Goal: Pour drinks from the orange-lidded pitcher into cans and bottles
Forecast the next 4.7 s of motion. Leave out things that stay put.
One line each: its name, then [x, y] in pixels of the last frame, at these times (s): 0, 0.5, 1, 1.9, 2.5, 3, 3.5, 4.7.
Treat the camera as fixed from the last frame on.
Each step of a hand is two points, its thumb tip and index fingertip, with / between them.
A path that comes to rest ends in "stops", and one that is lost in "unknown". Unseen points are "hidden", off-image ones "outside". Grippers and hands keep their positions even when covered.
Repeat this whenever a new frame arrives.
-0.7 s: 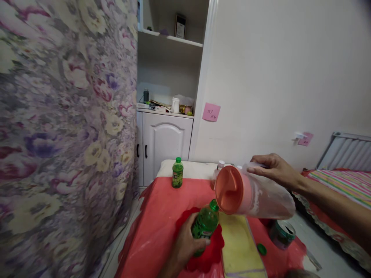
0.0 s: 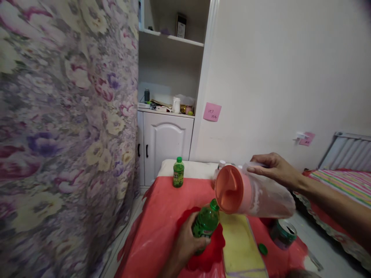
orange-lidded clear pitcher: [255, 194] [254, 194] [254, 194] [255, 193] [254, 192] [254, 193] [254, 191] [248, 202]
right hand: [248, 169]/[255, 176] [247, 169]/[255, 176] [247, 169]/[254, 175] [248, 169]/[257, 176] [247, 169]/[257, 176] [247, 169]/[256, 176] [246, 168]/[256, 175] [271, 185]/[272, 199]

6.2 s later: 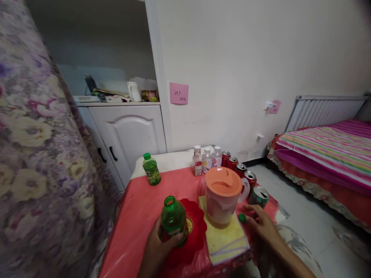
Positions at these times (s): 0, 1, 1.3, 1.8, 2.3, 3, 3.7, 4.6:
green plastic bottle: [174, 220] [180, 227] [178, 230] [178, 231] [178, 232] [177, 230] stops
green bottle cap: [242, 219] [211, 233] [191, 214] [184, 207] [179, 210] [178, 205] stops
left hand: [182, 230]/[173, 212] [186, 248]/[181, 214] [184, 253]/[181, 215] [183, 253]/[181, 215] [183, 253]/[182, 218] [183, 250]/[180, 214] [183, 250]/[181, 215] [184, 246]/[180, 214]
right hand: [245, 213]/[242, 207] [211, 245]/[203, 229] [193, 224]/[186, 208] [186, 218]/[176, 205] [184, 215]/[167, 221] [169, 221]/[182, 202] [177, 215]/[173, 198] [180, 214]/[169, 203]

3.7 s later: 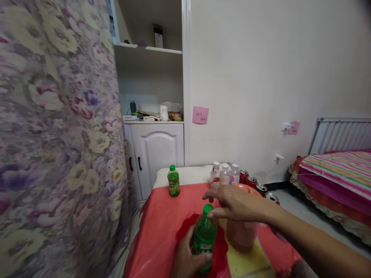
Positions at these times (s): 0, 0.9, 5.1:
green plastic bottle: [205, 237] [204, 237] [239, 177]
right hand: [209, 217]/[204, 203] [211, 218]/[200, 207] [208, 161]/[206, 157]

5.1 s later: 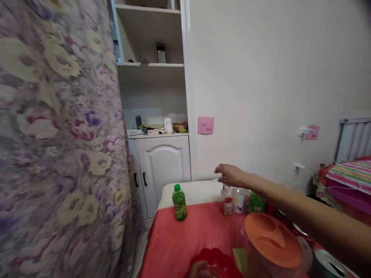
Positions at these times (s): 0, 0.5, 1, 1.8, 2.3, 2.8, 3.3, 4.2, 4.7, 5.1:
green plastic bottle: [180, 204] [180, 204] [181, 210] outside outside outside outside outside stops
green bottle cap: [177, 187] [177, 187] [190, 201] [220, 235] [231, 252] [231, 265] [231, 268] [235, 265] stops
right hand: [219, 180]/[216, 174] [176, 197]/[175, 192] [178, 204]/[177, 197] outside/[223, 246] [236, 271]/[226, 255] outside/[227, 275] outside/[223, 271] outside/[228, 267] outside/[223, 264] outside/[224, 261]

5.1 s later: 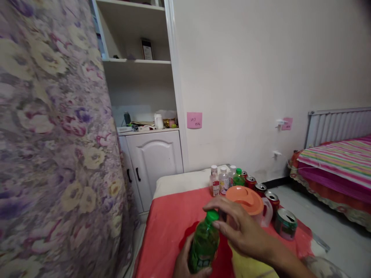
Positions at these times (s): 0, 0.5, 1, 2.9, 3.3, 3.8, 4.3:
orange-lidded clear pitcher: [246, 209] [246, 209] [246, 209] [245, 207] [241, 207] [240, 213] [231, 216]
green plastic bottle: [205, 245] [199, 238] hidden [204, 235] [202, 234] [205, 238] [207, 239]
green bottle cap: [213, 215] [247, 262] [273, 244] stops
left hand: [211, 269]/[203, 232] [205, 257]/[195, 229] unknown
right hand: [215, 223]/[204, 212] [248, 272]/[240, 261] [275, 252]/[269, 242] [268, 199]/[269, 216] [266, 196]/[270, 212] [267, 187]/[278, 204] [251, 176]/[262, 189]

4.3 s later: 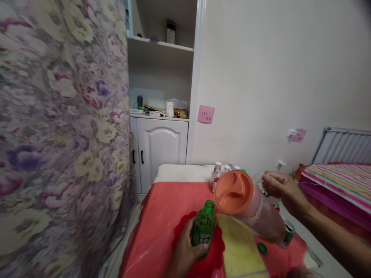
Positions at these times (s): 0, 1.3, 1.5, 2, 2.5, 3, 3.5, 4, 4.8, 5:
orange-lidded clear pitcher: [249, 205] [249, 199] [249, 199] [249, 197] [248, 196] stops
right hand: [262, 176]/[270, 191] [249, 170]/[261, 180] [247, 170]/[261, 179] [245, 169]/[260, 177] [243, 168]/[258, 176] [243, 168]/[258, 176] [242, 168]/[257, 175] stops

